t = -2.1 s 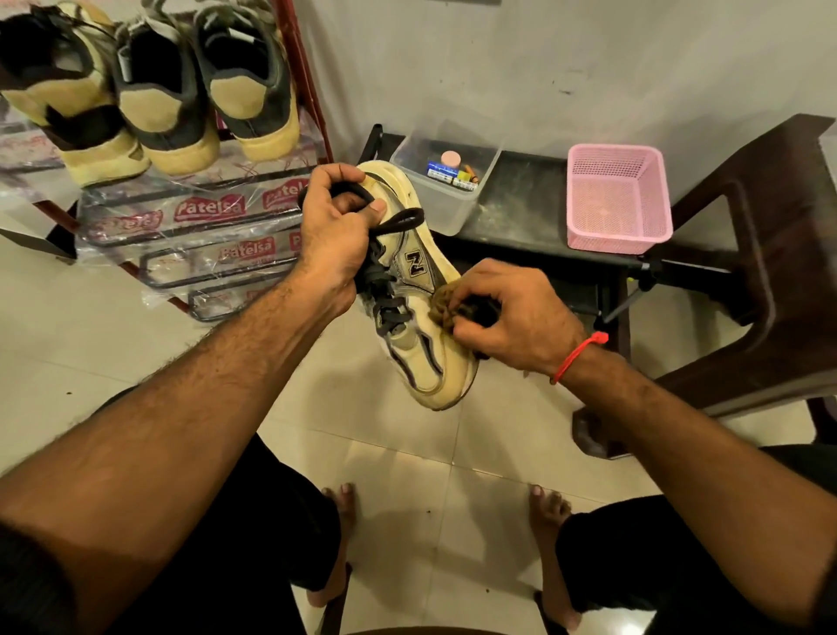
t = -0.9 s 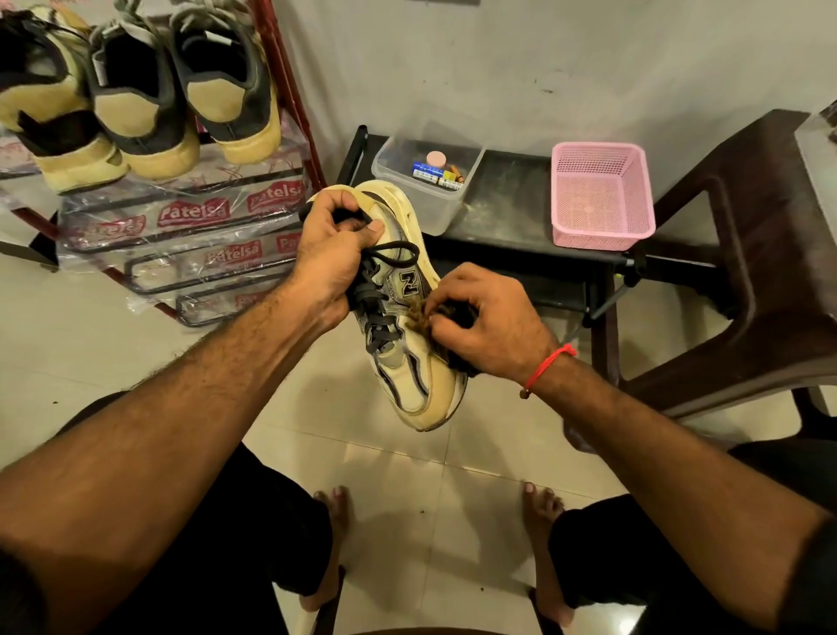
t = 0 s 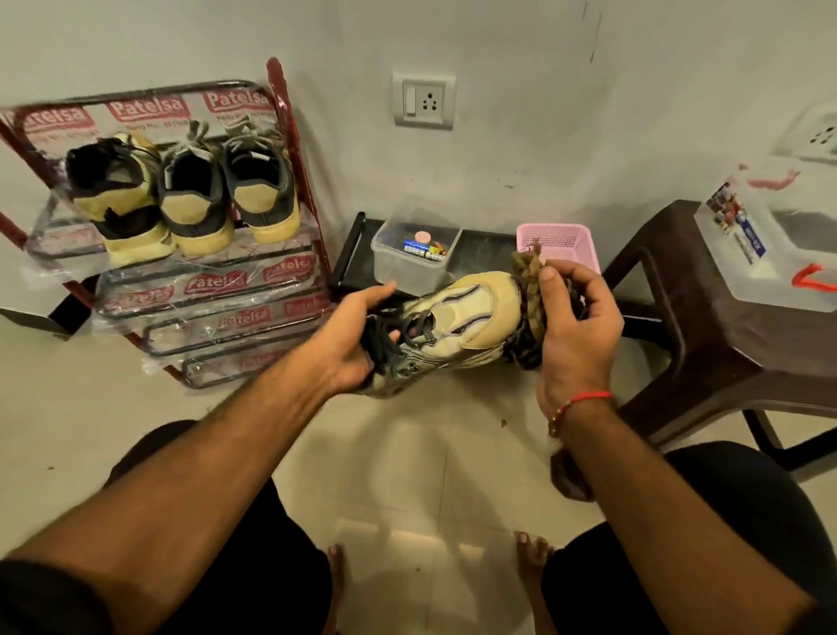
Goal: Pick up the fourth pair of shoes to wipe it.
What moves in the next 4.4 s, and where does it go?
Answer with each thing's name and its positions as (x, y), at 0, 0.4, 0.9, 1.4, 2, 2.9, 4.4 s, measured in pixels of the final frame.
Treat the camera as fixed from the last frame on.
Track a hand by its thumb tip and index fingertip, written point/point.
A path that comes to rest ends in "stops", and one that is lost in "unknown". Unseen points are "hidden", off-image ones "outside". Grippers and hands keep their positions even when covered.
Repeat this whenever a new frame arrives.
cream and grey sneaker with black laces: (434, 330) (429, 342) (413, 350) (405, 316) (402, 316) (394, 319) (417, 327)
dark checked cloth: (531, 312) (542, 334) (513, 316) (450, 322) (453, 327) (456, 340) (480, 333)
left hand: (407, 295)/(416, 303) (405, 290)/(384, 293) (381, 337)/(377, 302) (407, 315)/(363, 266) (434, 333)/(400, 275) (428, 356)/(416, 282) (429, 333)/(399, 268)
right hand: (549, 275)/(551, 266) (540, 298)/(542, 291) (506, 301)/(510, 272) (463, 323)/(465, 296) (460, 306)/(460, 291) (463, 309)/(460, 296) (486, 303)/(485, 291)

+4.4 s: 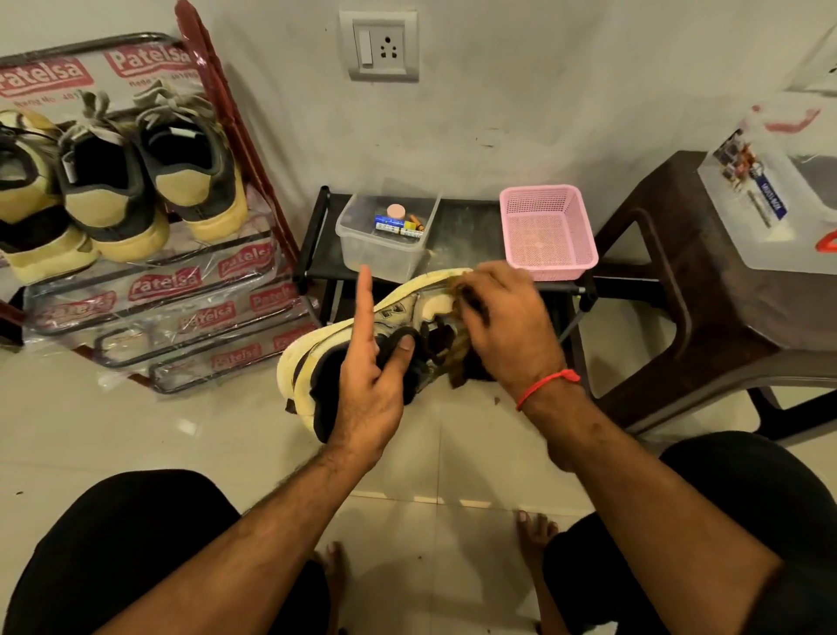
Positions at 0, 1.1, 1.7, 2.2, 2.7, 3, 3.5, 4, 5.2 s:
cream and grey sneaker with black laces: (390, 338) (399, 350) (390, 346) (403, 365) (395, 363) (395, 363) (404, 383) (406, 382) (395, 357)
dark checked cloth: (464, 334) (499, 317) (444, 353) (474, 352) (433, 341) (405, 377) (436, 352) (443, 345) (376, 408)
left hand: (405, 342)/(362, 269) (392, 335)/(361, 268) (377, 325)/(338, 260) (428, 364)/(384, 283) (366, 326)/(323, 270) (367, 326)/(331, 273) (390, 337)/(362, 280) (373, 327)/(348, 284) (343, 323)/(337, 295)
right hand: (469, 299)/(467, 284) (490, 289)/(489, 275) (444, 329)/(439, 310) (452, 308)/(447, 296) (442, 359)/(421, 298) (404, 398)/(389, 344) (433, 342)/(427, 303) (420, 356)/(417, 326) (383, 411)/(370, 376)

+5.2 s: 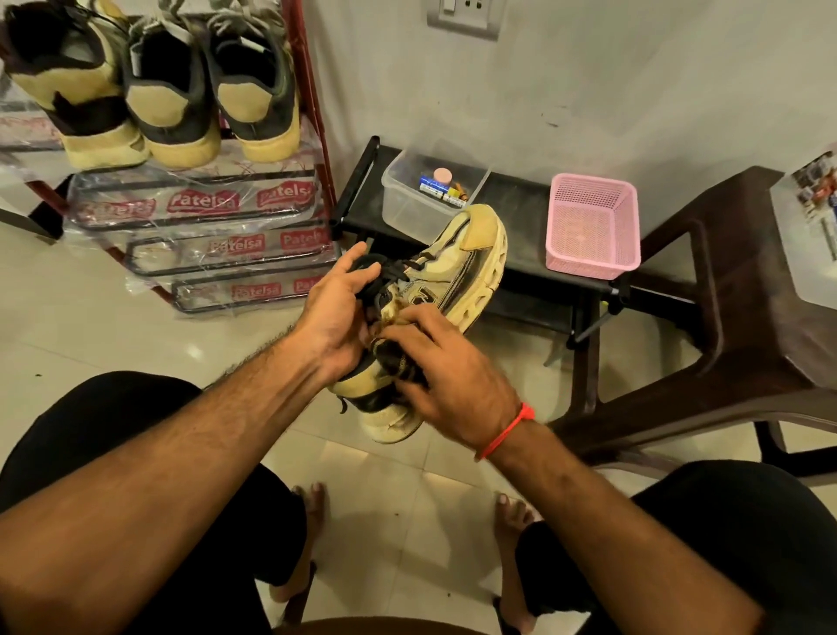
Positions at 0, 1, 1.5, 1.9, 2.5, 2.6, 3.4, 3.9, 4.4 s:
cream and grey sneaker with black laces: (421, 314) (419, 324) (404, 271) (419, 277) (416, 283) (415, 286) (414, 317) (420, 349) (413, 345)
dark checked cloth: (396, 356) (466, 328) (467, 305) (492, 298) (491, 301) (518, 290) (489, 292) (481, 322) (446, 340)
left hand: (378, 269)/(377, 241) (436, 311)/(400, 223) (383, 283)/(379, 190) (407, 305)/(418, 217) (404, 314)/(429, 227) (403, 312)/(427, 228) (396, 304)/(405, 235) (408, 317)/(426, 251) (406, 300)/(416, 247)
right hand: (402, 360)/(396, 324) (452, 318)/(457, 301) (458, 297)/(470, 255) (500, 288)/(499, 249) (501, 292)/(496, 261) (528, 271)/(533, 245) (483, 285)/(492, 254) (474, 285)/(477, 258) (434, 308)/(442, 288)

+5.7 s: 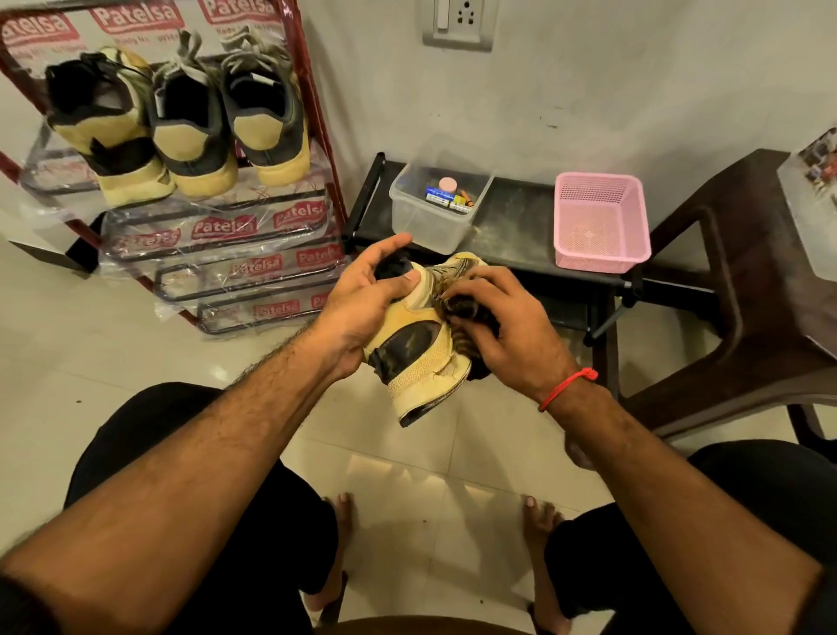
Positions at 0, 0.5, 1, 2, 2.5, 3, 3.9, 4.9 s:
dark checked cloth: (468, 325) (479, 312) (455, 325) (459, 332) (491, 314) (503, 314) (485, 329) (503, 338)
left hand: (416, 281)/(413, 241) (419, 281)/(414, 245) (405, 283)/(400, 253) (427, 288)/(425, 253) (435, 289)/(432, 251) (435, 287)/(431, 247) (440, 315)/(443, 243) (437, 315)/(443, 244)
right hand: (467, 316)/(452, 290) (462, 314)/(453, 298) (441, 327)/(431, 304) (435, 331)/(430, 314) (475, 288)/(475, 275) (487, 284)/(486, 271) (470, 298)/(470, 286) (495, 295)/(496, 288)

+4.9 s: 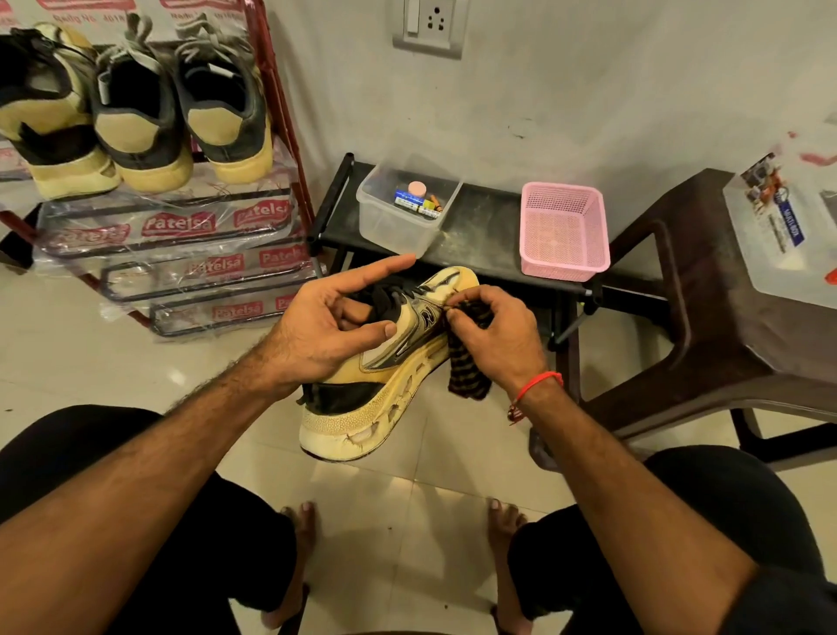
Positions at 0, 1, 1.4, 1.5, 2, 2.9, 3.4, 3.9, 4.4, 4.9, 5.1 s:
cream and grey sneaker with black laces: (387, 360) (372, 323) (395, 318) (404, 318) (396, 350) (394, 351) (415, 368) (386, 307) (385, 331) (386, 329) (392, 339)
dark checked cloth: (468, 347) (413, 370) (461, 341) (475, 335) (447, 309) (434, 343) (443, 285) (419, 348) (400, 319) (417, 321) (424, 309)
left hand: (400, 325)/(407, 252) (366, 274)/(321, 234) (421, 329)/(410, 246) (421, 328)/(423, 257) (410, 298)/(385, 218) (380, 288)/(355, 233) (421, 314)/(396, 234) (342, 253)/(306, 206) (334, 261)/(308, 229) (335, 263)/(326, 231) (354, 256)/(343, 219)
right hand: (460, 304)/(461, 296) (405, 322)/(404, 308) (457, 283)/(454, 271) (470, 273)/(467, 263) (430, 299)/(427, 286) (417, 323)/(419, 309) (426, 275)/(429, 264) (400, 305)/(405, 295) (393, 328)/(396, 304) (415, 286)/(419, 267) (419, 279)/(423, 260)

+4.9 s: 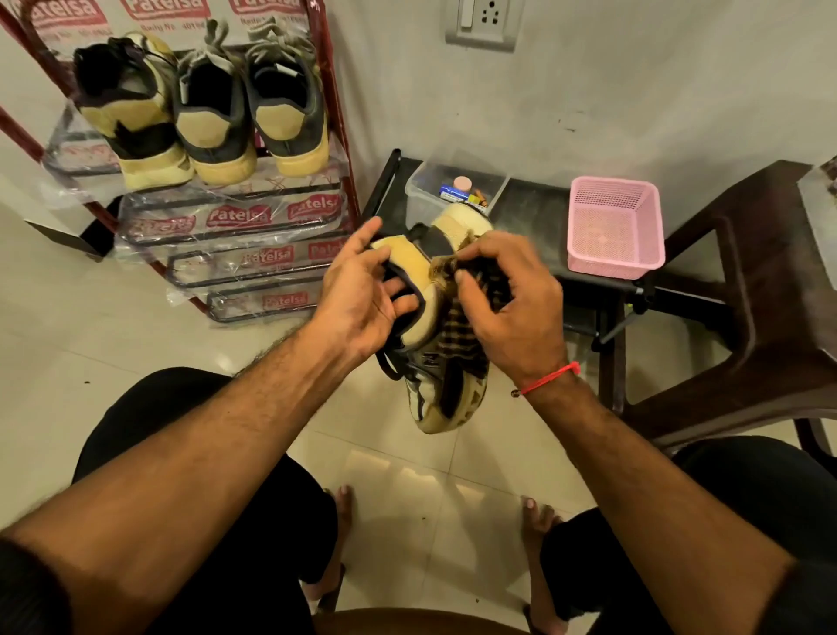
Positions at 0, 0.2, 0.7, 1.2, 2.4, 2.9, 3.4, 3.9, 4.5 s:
cream and grey sneaker with black laces: (434, 317) (441, 327) (447, 288) (433, 309) (387, 261) (390, 238) (383, 278) (415, 288) (418, 321)
dark checked cloth: (468, 308) (476, 297) (438, 419) (448, 305) (451, 332) (462, 410) (473, 364) (501, 335) (511, 365)
left hand: (389, 251)/(380, 221) (408, 244)/(398, 209) (382, 227)/(370, 198) (393, 243)/(393, 208) (331, 225)/(320, 199) (329, 221)/(309, 192) (326, 236)/(311, 207) (406, 257)/(407, 237) (405, 315)/(461, 269)
right hand: (468, 273)/(472, 255) (472, 266)/(477, 248) (407, 385)/(402, 379) (436, 301)/(438, 275) (437, 309)/(436, 289) (441, 379)/(436, 370) (445, 329)/(445, 321) (483, 279)/(476, 261) (444, 327)/(442, 281)

